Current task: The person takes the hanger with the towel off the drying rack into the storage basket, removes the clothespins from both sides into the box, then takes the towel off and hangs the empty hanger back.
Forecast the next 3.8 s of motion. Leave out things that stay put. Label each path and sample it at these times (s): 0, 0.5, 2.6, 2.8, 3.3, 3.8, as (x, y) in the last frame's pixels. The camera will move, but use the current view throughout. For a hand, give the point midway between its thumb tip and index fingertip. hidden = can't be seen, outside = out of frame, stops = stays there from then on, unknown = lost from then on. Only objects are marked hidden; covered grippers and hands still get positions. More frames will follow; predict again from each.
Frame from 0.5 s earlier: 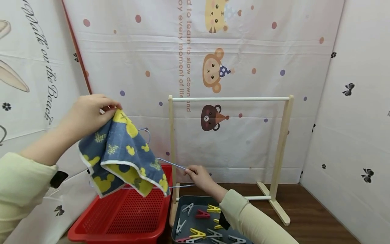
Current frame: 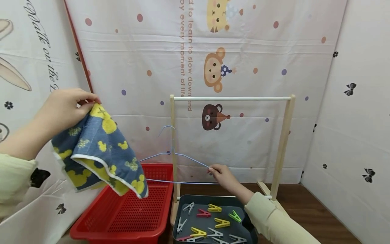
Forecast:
blue and yellow patterned towel: (97, 152) (107, 169) (137, 205) stops
light blue wire hanger: (171, 163) (194, 160) (203, 150) (208, 145) (227, 137) hidden
left hand: (94, 103) (102, 130) (141, 185) (143, 171) (141, 161) unknown
right hand: (209, 173) (232, 172) (244, 162) (250, 159) (270, 153) unknown

